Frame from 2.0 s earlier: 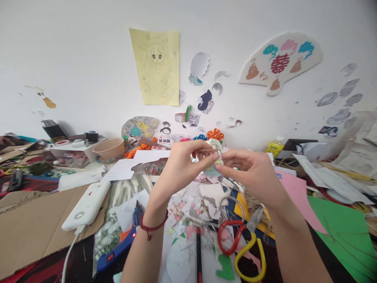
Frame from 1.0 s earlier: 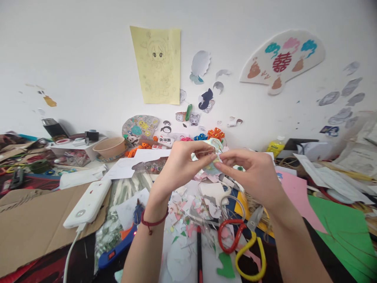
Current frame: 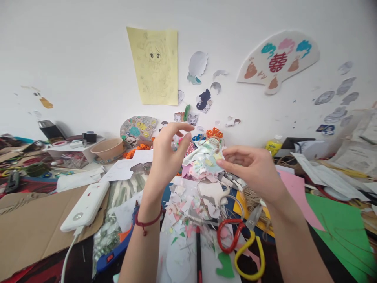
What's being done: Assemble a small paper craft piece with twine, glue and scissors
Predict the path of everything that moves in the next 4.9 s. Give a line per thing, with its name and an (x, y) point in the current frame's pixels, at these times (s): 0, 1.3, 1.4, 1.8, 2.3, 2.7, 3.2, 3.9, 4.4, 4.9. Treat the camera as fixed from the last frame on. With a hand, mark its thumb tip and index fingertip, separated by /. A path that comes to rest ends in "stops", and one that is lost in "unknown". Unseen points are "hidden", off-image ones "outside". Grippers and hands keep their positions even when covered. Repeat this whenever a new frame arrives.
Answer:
short piece of brown twine: (211, 146) hidden hidden (210, 140) (216, 145) (217, 147) (218, 147) (218, 148) (219, 146) (221, 146)
left hand: (190, 135)/(195, 130) (221, 154)/(216, 160) (221, 154)/(216, 159) (191, 136)/(188, 148) (212, 152)/(211, 155) (215, 153)/(215, 157) (218, 153)/(216, 158) (220, 154)/(217, 159) stops
right hand: (217, 161)/(220, 156) (221, 157)/(222, 155) (221, 158)/(223, 155) (220, 158)/(226, 155) (216, 161)/(222, 156) (219, 156)/(218, 158) (221, 157)/(218, 158) stops

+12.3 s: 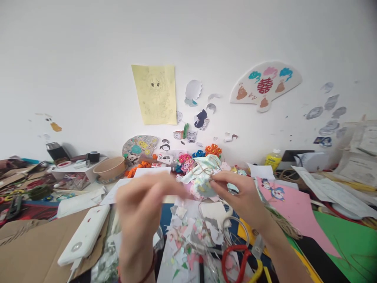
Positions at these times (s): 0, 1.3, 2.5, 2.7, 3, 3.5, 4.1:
small illustrated paper cutout: (204, 186) (210, 190) (197, 194) (198, 196) (200, 196) (199, 195) (213, 188)
short piece of brown twine: (204, 171) (206, 178) (187, 179) (190, 177) (193, 179) (197, 174) (196, 178)
left hand: (174, 169)/(184, 169) (202, 175)/(204, 178) (178, 156)/(175, 162) (186, 161)/(184, 166) (191, 169)/(192, 168) (194, 167)/(196, 160) (197, 166)/(194, 165)
right hand: (213, 182)/(212, 186) (216, 171)/(196, 186) (197, 192)/(201, 187) (197, 193)/(201, 189) (198, 193)/(202, 189) (200, 192)/(201, 187) (212, 178)/(217, 181)

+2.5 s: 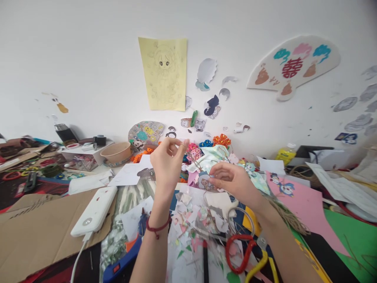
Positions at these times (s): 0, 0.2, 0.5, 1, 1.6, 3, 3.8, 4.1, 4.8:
small illustrated paper cutout: (207, 182) (207, 185) (209, 184) (209, 183) (226, 177) (214, 190) (224, 181) (225, 179) (224, 177)
short piece of brown twine: (197, 166) (201, 164) (204, 166) (209, 161) (208, 165) (202, 164) (218, 165) stops
left hand: (189, 140)/(185, 147) (199, 146)/(196, 152) (204, 155)/(205, 154) (209, 153)/(210, 146) (211, 152)/(207, 151) (194, 166)/(208, 154) (216, 148)/(210, 165) (217, 154)/(220, 163) (216, 152)/(217, 157)
right hand: (208, 179)/(211, 176) (207, 181)/(211, 178) (208, 181)/(212, 178) (211, 180)/(210, 175) (226, 167)/(230, 170) (209, 173)/(202, 172) (225, 173)/(217, 156) (228, 172)/(220, 158) (225, 165)/(220, 158)

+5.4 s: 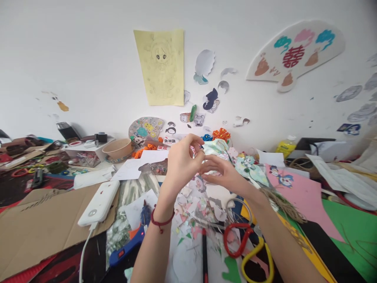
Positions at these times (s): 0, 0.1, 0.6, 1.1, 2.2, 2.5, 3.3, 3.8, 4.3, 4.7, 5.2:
small illustrated paper cutout: (201, 182) (200, 184) (203, 181) (216, 185) (221, 180) (223, 185) (218, 177) (216, 174) (220, 175) (222, 177) (222, 174)
short piece of brown twine: (203, 160) (202, 161) (203, 157) (205, 167) (208, 159) (213, 164) (217, 157) (212, 151) (216, 151) (215, 147) (217, 156)
left hand: (199, 152)/(203, 146) (198, 153)/(203, 146) (200, 149)/(201, 151) (214, 161)/(210, 165) (205, 159)/(202, 162) (215, 166)/(210, 168) (224, 163)/(221, 158) (212, 153)/(214, 153) (214, 150)/(212, 147) (208, 142)/(204, 139) (221, 160)/(215, 158)
right hand: (202, 177)/(198, 160) (200, 179)/(196, 162) (198, 172)/(195, 176) (209, 172)/(201, 178) (217, 163)/(209, 166) (218, 168)/(207, 173) unknown

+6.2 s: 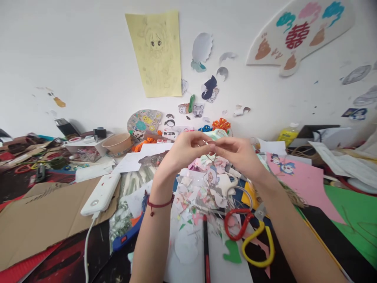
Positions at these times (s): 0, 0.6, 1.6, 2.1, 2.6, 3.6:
small illustrated paper cutout: (212, 178) (223, 180) (227, 200) (267, 241) (279, 236) (371, 265)
short piece of brown twine: (211, 153) (224, 153) (236, 173) (269, 193) (314, 203) outside
scissors with red and yellow handles: (253, 223) (253, 223) (253, 223) (252, 236) (238, 201) (252, 154)
left hand: (218, 147)/(217, 147) (226, 167)/(225, 153) (215, 196)/(210, 183) (258, 238)/(262, 230) (232, 219)/(235, 211) (252, 160)/(265, 161)
right hand: (211, 148)/(207, 148) (230, 137)/(223, 141) (266, 164)/(251, 143) (346, 232)/(311, 185) outside/(339, 170) outside

